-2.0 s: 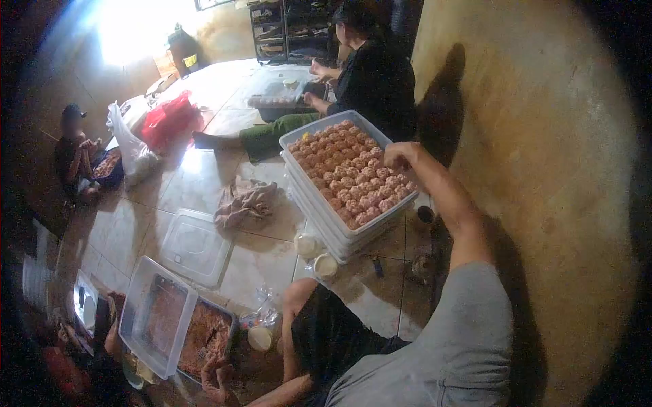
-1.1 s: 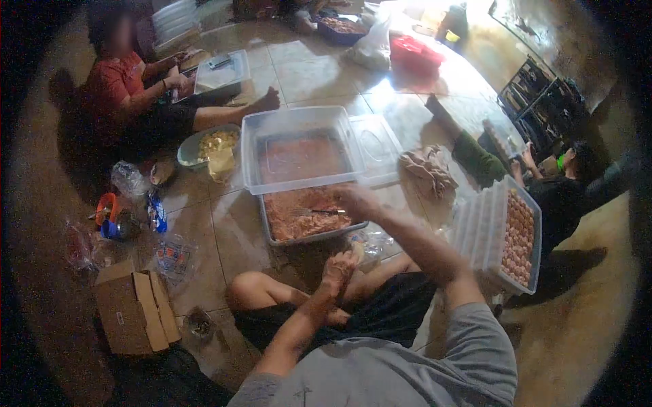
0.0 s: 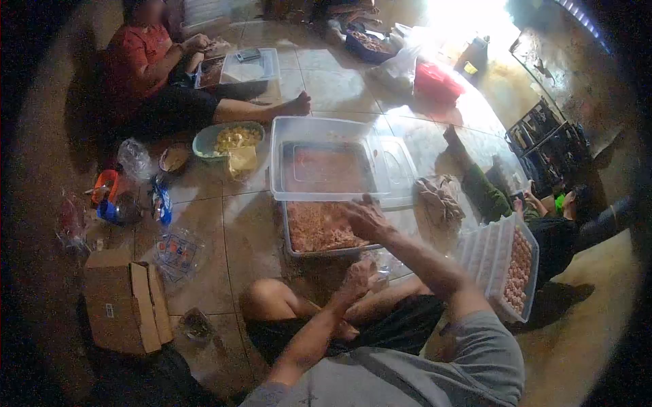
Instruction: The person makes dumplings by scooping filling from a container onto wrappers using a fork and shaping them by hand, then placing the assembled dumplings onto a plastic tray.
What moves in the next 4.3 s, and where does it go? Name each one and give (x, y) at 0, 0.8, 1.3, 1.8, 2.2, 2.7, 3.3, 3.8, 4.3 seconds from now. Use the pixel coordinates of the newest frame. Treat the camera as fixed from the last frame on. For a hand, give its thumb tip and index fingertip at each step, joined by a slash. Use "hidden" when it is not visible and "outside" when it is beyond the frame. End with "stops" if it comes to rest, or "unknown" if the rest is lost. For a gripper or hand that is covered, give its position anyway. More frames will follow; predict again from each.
metal fork: (340, 208) (341, 217) (373, 226) (368, 260) (357, 267) (381, 251) (371, 256) (362, 260) (355, 283)
dumpling wrapper with filling: (369, 267) (371, 275) (369, 264) (356, 252) (344, 261) (325, 276) (331, 278) (339, 272) (339, 274)
left hand: (379, 273)/(375, 261) (379, 283)/(375, 276) (346, 246)/(362, 247) (318, 232)/(360, 224) (310, 240)/(352, 237) (298, 254)/(336, 259) (314, 255)/(337, 271) (306, 248)/(350, 256) (309, 252)/(351, 257)
right hand: (347, 226)/(338, 211) (345, 229)/(341, 224) (385, 234)/(381, 229) (375, 275)/(376, 267) (374, 284)/(373, 276) (389, 266)/(385, 261) (338, 232)/(334, 222) (379, 265)/(372, 260) (373, 293)/(373, 287)

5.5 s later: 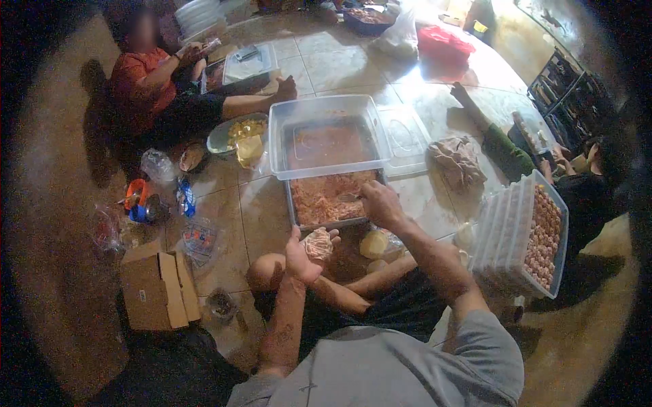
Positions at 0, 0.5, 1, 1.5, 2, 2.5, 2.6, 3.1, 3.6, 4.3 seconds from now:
metal fork: (350, 197) (339, 214) (333, 226) (332, 246) (349, 218) (343, 238) (349, 235) (343, 243) (347, 239) (351, 256)
dumpling wrapper with filling: (318, 245) (314, 251) (318, 241) (313, 240) (334, 246) (326, 236) (322, 231) (315, 238) (320, 238) (309, 244)
left hand: (293, 225)/(326, 228) (291, 234)/(321, 235) (288, 220)/(328, 220) (282, 227)/(317, 221) (338, 253)/(344, 235) (346, 241)/(337, 232) (344, 238)/(330, 232) (343, 238)/(325, 233) (340, 242)/(324, 231) (334, 255)/(319, 237)
right hand: (366, 197)/(363, 194) (350, 211)/(342, 200) (348, 235)/(346, 226) (351, 257)/(349, 249) (344, 237)/(342, 236) (355, 255)/(349, 247) (367, 243)/(360, 234) (362, 259)/(357, 246) (369, 262)/(356, 250) (360, 274)/(358, 263)

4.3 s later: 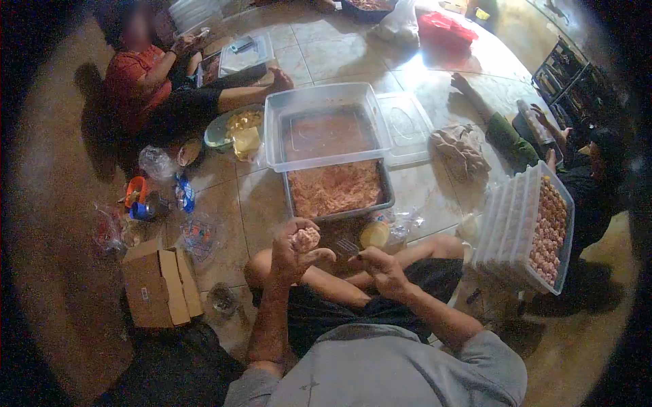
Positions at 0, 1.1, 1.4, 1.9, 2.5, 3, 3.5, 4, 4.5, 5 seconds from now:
metal fork: (349, 250) (342, 203) (351, 199) (340, 223) (323, 230) (325, 231) (326, 235) (330, 233) (339, 221) (345, 190)
dumpling wrapper with filling: (305, 239) (286, 246) (289, 241) (300, 239) (305, 235) (306, 236) (309, 240) (312, 238) (314, 239) (342, 221)
left hand: (330, 250)/(315, 232) (312, 250)/(299, 241) (316, 251)/(304, 238) (318, 236)/(308, 236) (326, 230)/(317, 228) (329, 234)/(319, 229) (335, 240)/(323, 232) (328, 238)/(319, 232) (332, 247)/(320, 235) (321, 230)/(334, 210)
right hand: (359, 269)/(356, 258) (350, 203)/(344, 199) (362, 200)/(359, 196) (352, 237)/(353, 227) (341, 251)/(341, 244) (344, 247)/(347, 242) (345, 251)/(348, 247) (347, 246)/(351, 246) (356, 234)/(355, 230) (355, 222)/(355, 200)

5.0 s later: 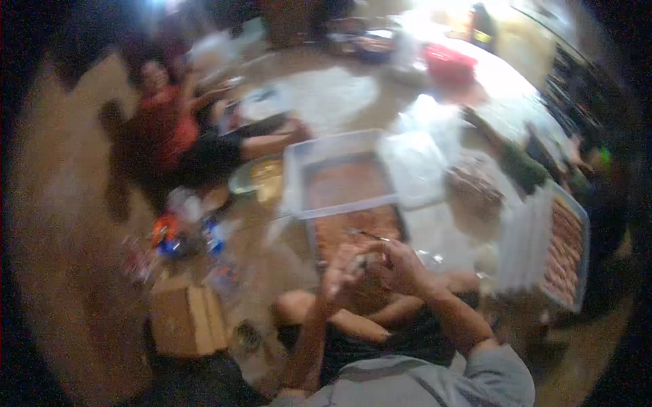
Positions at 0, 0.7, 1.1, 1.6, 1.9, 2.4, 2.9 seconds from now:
dumpling wrapper with filling: (360, 264) (586, 266) (575, 267) hidden hidden hidden hidden
left hand: (341, 272)/(353, 253) (348, 269)/(344, 267) (336, 269)/(329, 269) (362, 272)/(355, 270) (356, 274)/(350, 279) (356, 279)/(350, 279) (366, 280)/(356, 281)
right hand: (371, 264)/(370, 244) (585, 267)/(589, 259) (573, 267)/(583, 252) (586, 239)/(586, 240) (515, 208)/(512, 207) (438, 196)/(440, 198) (436, 185)/(458, 175)

